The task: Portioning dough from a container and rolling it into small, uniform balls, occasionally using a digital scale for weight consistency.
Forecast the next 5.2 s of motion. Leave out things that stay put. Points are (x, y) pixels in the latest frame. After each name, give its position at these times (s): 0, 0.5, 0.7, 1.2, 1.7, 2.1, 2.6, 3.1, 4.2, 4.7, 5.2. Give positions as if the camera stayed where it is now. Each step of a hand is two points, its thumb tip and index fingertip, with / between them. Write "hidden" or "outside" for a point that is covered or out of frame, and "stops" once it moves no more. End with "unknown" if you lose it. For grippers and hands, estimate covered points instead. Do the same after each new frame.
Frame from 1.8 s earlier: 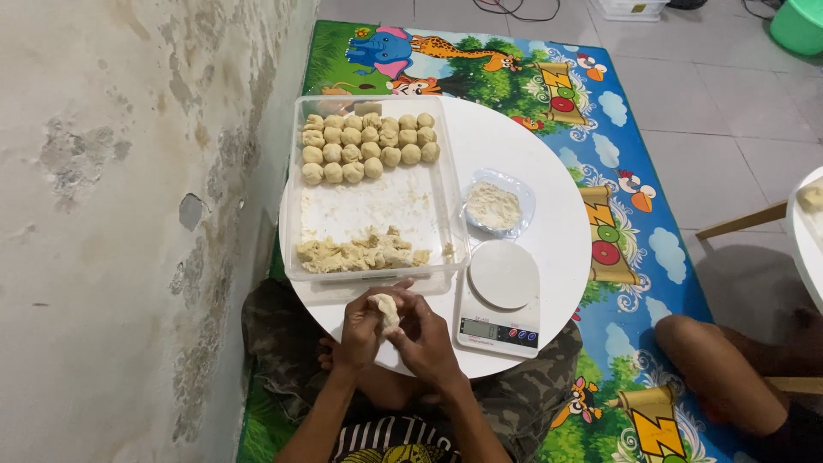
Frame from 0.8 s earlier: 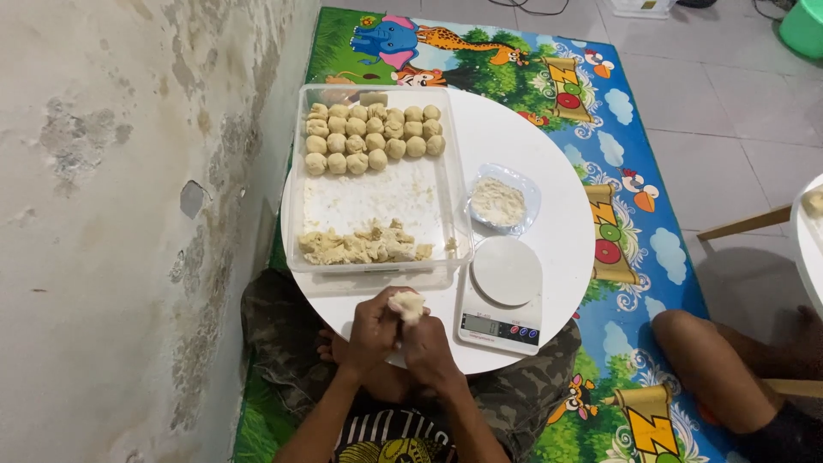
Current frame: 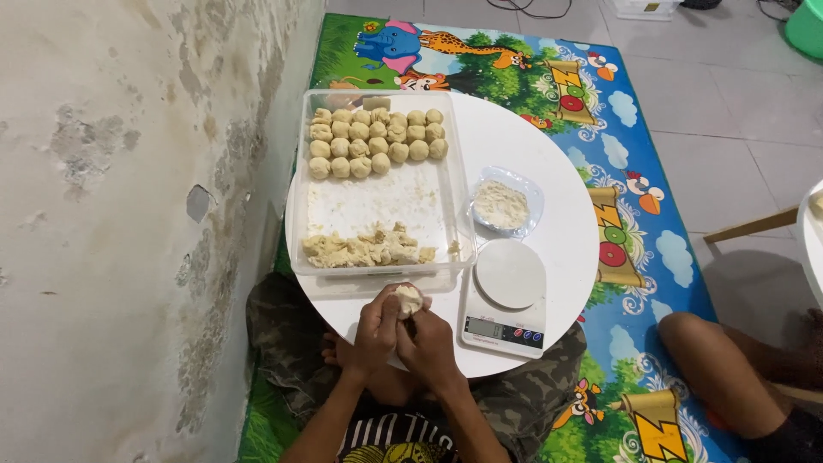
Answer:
left hand: (399, 297)/(417, 289) (408, 311)/(418, 300) (404, 305)/(426, 288) (417, 302)/(420, 286) (399, 289)/(420, 284) (430, 322)/(428, 276) (427, 318)/(428, 277) (411, 299)/(414, 269) (411, 308)/(419, 284) stops
right hand: (399, 325)/(403, 325) (413, 316)/(400, 328) (412, 309)/(402, 307) (404, 304)/(408, 305) (406, 311)/(399, 310) (432, 304)/(417, 318) (428, 299)/(414, 319) (437, 298)/(412, 317) (413, 314)/(425, 288) (409, 317)/(423, 278) (405, 318)/(420, 280)

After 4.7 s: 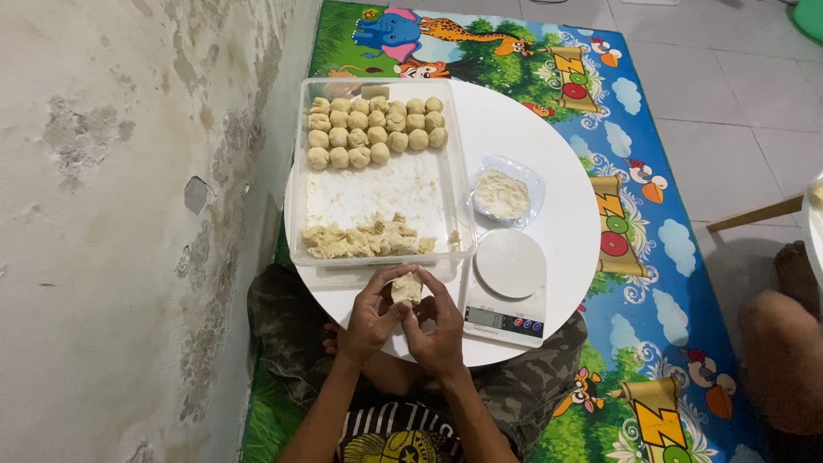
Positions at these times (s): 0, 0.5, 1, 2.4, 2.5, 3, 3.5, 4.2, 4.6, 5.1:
small dough ball: (406, 288) (405, 289) (405, 288) (405, 288) (402, 286) (398, 298) (402, 285) hidden hidden (385, 291)
left hand: (412, 304)/(410, 271) (411, 302)/(411, 271) (409, 301)/(411, 271) (408, 300)/(410, 271) (399, 299)/(404, 272) (390, 282)/(401, 301) (414, 288)/(409, 267) (406, 283)/(429, 284) (400, 287)/(412, 288) (376, 268)/(395, 279)
right hand: (407, 307)/(421, 268) (403, 308)/(418, 270) (405, 310)/(418, 270) (405, 309)/(417, 272) (404, 309)/(418, 271) (398, 302)/(395, 282) (410, 304)/(421, 257) (404, 292)/(401, 274) (392, 297)/(395, 277) (389, 318)/(376, 262)

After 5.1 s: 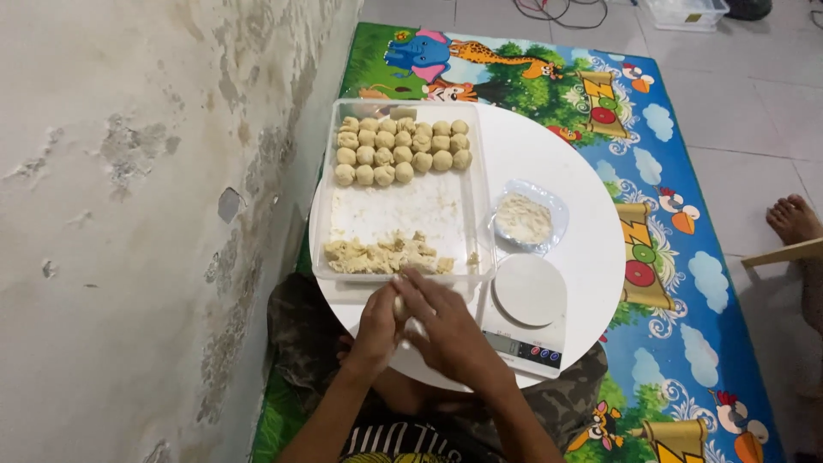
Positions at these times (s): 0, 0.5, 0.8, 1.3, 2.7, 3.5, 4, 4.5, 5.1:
small dough ball: (400, 307) (415, 292) (409, 283) (414, 278) (396, 271) (419, 218) (423, 172) stops
left hand: (392, 284)/(411, 296) (395, 266)/(440, 283) (398, 253)/(425, 273) (432, 280)/(433, 308) (365, 226)/(423, 230) (384, 199)/(392, 187) (422, 239)/(416, 229) (418, 237)/(409, 225) (415, 234)/(407, 227)
right hand: (403, 335)/(394, 279) (428, 297)/(413, 276) (410, 305)/(403, 261) (420, 297)/(411, 260) (394, 275)/(385, 256) (423, 233)/(417, 206) (429, 183)/(418, 163) (428, 176)/(426, 175) (431, 175)/(422, 160)

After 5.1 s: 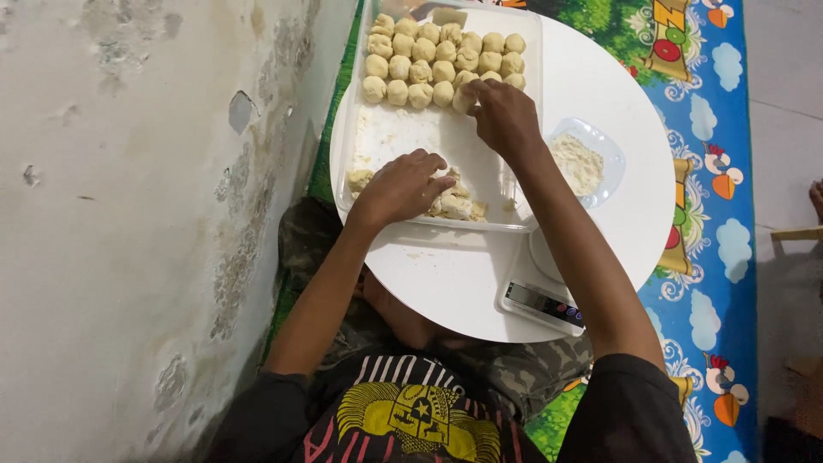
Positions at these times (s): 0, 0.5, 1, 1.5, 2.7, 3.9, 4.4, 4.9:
small dough ball: (464, 100) (470, 100) (473, 117) stops
small lump of dough: hidden hidden hidden hidden (491, 171) (549, 193) (563, 256) (564, 263)
left hand: (447, 181)/(438, 170) (421, 184)/(439, 166) (429, 191)/(433, 182) (444, 181)/(427, 184) (428, 183)/(456, 164) (454, 208)/(438, 209) (449, 206)/(434, 207) (445, 207)/(434, 207)
right hand: (474, 110)/(467, 91) (496, 110)/(475, 81) (457, 217)/(455, 191) (446, 207)/(452, 198) (481, 172)/(474, 151) (553, 200)/(535, 179) (573, 258)/(572, 217) (614, 267)/(611, 234)

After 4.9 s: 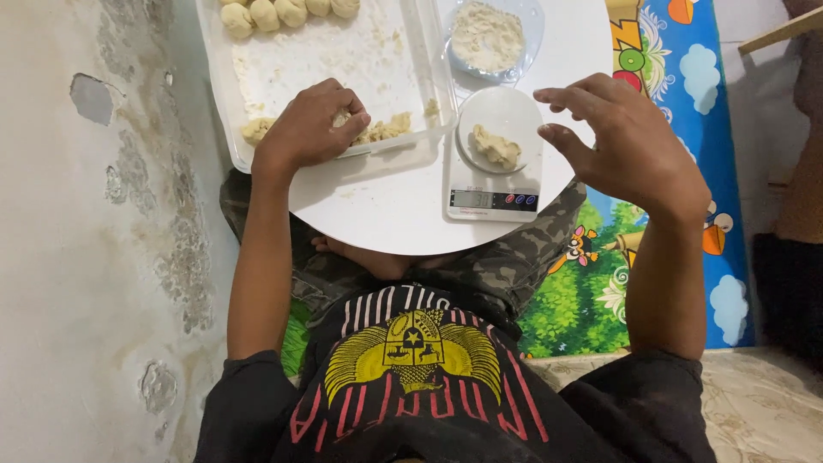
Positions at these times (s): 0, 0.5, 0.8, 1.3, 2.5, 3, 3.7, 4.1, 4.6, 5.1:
small lump of dough: (495, 148) (495, 148) (499, 142) (494, 143) (489, 145) (487, 149) (502, 141) (511, 149) (517, 22) (493, 25)
left hand: (362, 118)/(353, 123) (364, 117)/(355, 119) (390, 147)/(393, 102) (389, 190)/(426, 112) (400, 159)/(382, 146) (402, 157)/(384, 148) (439, 113)/(433, 103) (310, 123)/(294, 117) (333, 116)/(322, 101) (336, 120)/(329, 108)
right hand: (549, 136)/(539, 97) (542, 145)/(532, 112) (515, 146)/(506, 119) (491, 153)/(497, 123) (495, 154)/(495, 135) (488, 146)/(486, 138) (510, 122)/(519, 123) (528, 169)/(514, 139) (526, 41)/(520, 15) (509, 33)/(507, 32)

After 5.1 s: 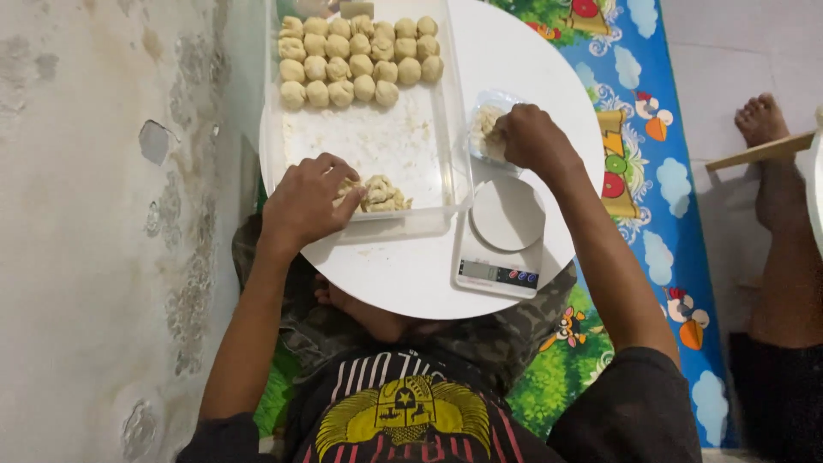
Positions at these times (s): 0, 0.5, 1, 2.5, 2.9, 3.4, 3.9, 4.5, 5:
small lump of dough: (494, 127) (527, 125) (528, 127) (384, 144) (377, 165) (381, 160) (375, 169) (389, 168) (375, 172)
left hand: (359, 194)/(352, 183) (358, 193)/(352, 181) (358, 193)/(352, 181) (378, 152)/(373, 120) (383, 167)/(377, 159) (378, 162)/(384, 146) (361, 160)/(365, 166) (381, 190)/(389, 153) (363, 156)/(371, 164)
right hand: (507, 134)/(505, 133) (547, 124)/(529, 110) (541, 111)/(529, 114) (397, 141)/(382, 128) (375, 189)/(381, 136) (388, 164)/(399, 185) (365, 189)/(387, 191) (389, 147)/(398, 175) (385, 171)/(395, 191)

